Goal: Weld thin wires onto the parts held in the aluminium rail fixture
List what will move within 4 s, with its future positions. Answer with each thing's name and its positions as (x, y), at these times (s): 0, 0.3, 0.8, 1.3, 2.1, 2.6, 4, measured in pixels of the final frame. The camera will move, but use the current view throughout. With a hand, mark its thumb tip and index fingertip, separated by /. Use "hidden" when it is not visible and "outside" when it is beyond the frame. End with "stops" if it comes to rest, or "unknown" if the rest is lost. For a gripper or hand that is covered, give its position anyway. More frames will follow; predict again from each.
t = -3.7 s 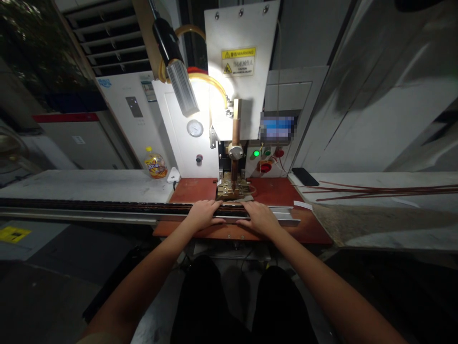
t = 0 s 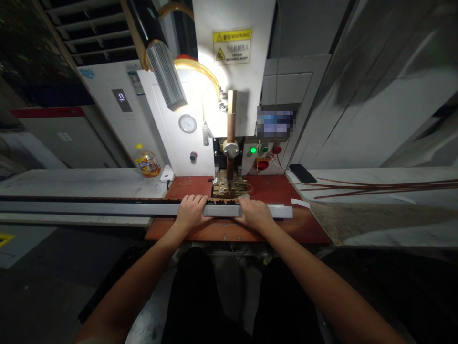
long aluminium rail fixture: (147, 207) (144, 207) (144, 205) (144, 203) (147, 200) stops
right hand: (234, 215)/(239, 199) (231, 216)/(236, 198) (229, 213)/(237, 201) (229, 211)/(238, 196) (227, 209)/(238, 198) (227, 207)/(238, 197) (234, 192)/(242, 195)

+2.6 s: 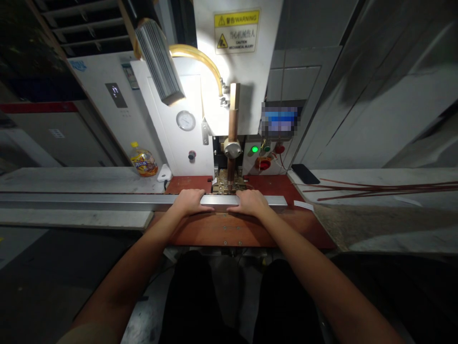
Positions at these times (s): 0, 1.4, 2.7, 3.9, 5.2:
thin copper-coloured wire: hidden hidden (258, 181) (261, 186) (251, 186)
left hand: (214, 210)/(203, 198) (214, 210)/(204, 198) (216, 196)/(211, 189) (243, 191)/(241, 191) (213, 210)/(201, 199)
right hand: (227, 209)/(238, 199) (234, 193)/(242, 196) (254, 179)/(258, 189) (249, 187)/(252, 196) (245, 188)/(249, 195)

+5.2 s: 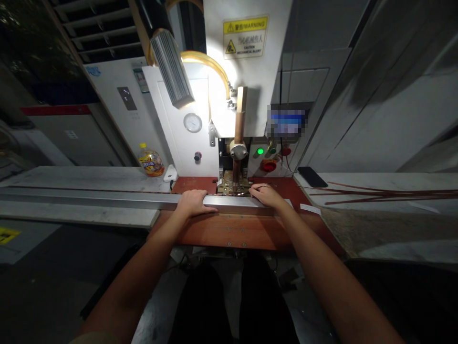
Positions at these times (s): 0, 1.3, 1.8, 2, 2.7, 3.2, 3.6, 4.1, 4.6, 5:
left hand: (217, 211)/(206, 200) (217, 210)/(206, 198) (217, 211)/(205, 199) (218, 211)/(206, 199) (217, 211)/(205, 199) (208, 211)/(201, 193) (209, 211)/(202, 197) stops

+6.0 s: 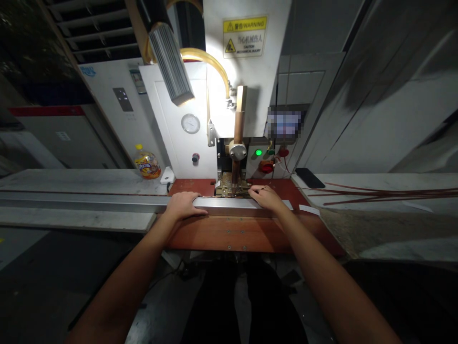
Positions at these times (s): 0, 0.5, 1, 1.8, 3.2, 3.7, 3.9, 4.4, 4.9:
thin copper-coloured wire: (255, 190) (254, 191) (255, 193) (258, 196) (262, 190) (262, 189) (263, 189) stops
left hand: (208, 213)/(199, 198) (207, 215)/(200, 199) (208, 216)/(200, 199) (204, 216)/(199, 200) (212, 215)/(205, 200) (212, 216)/(206, 200) stops
right hand: (249, 190)/(250, 197) (249, 192)/(248, 197) (249, 193)/(249, 199) (250, 198)/(253, 206) (257, 198)/(261, 201) stops

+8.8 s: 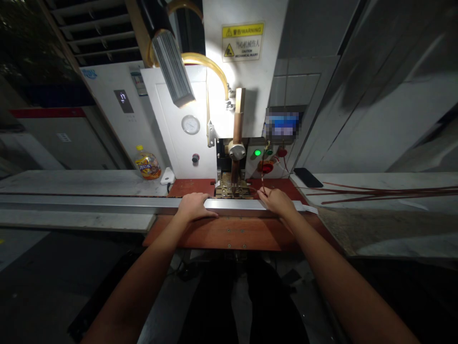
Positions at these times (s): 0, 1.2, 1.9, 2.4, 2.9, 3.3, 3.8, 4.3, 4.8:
thin copper-coloured wire: (263, 184) (264, 184) (261, 189) (258, 191) stops
left hand: (219, 216)/(208, 201) (218, 216)/(211, 198) (217, 215)/(209, 200) (218, 216)/(209, 200) (218, 215)/(210, 200) (211, 214)/(205, 195) stops
right hand: (258, 192)/(260, 195) (259, 191)/(259, 193) (251, 189)/(254, 196) (248, 191)/(250, 199) stops

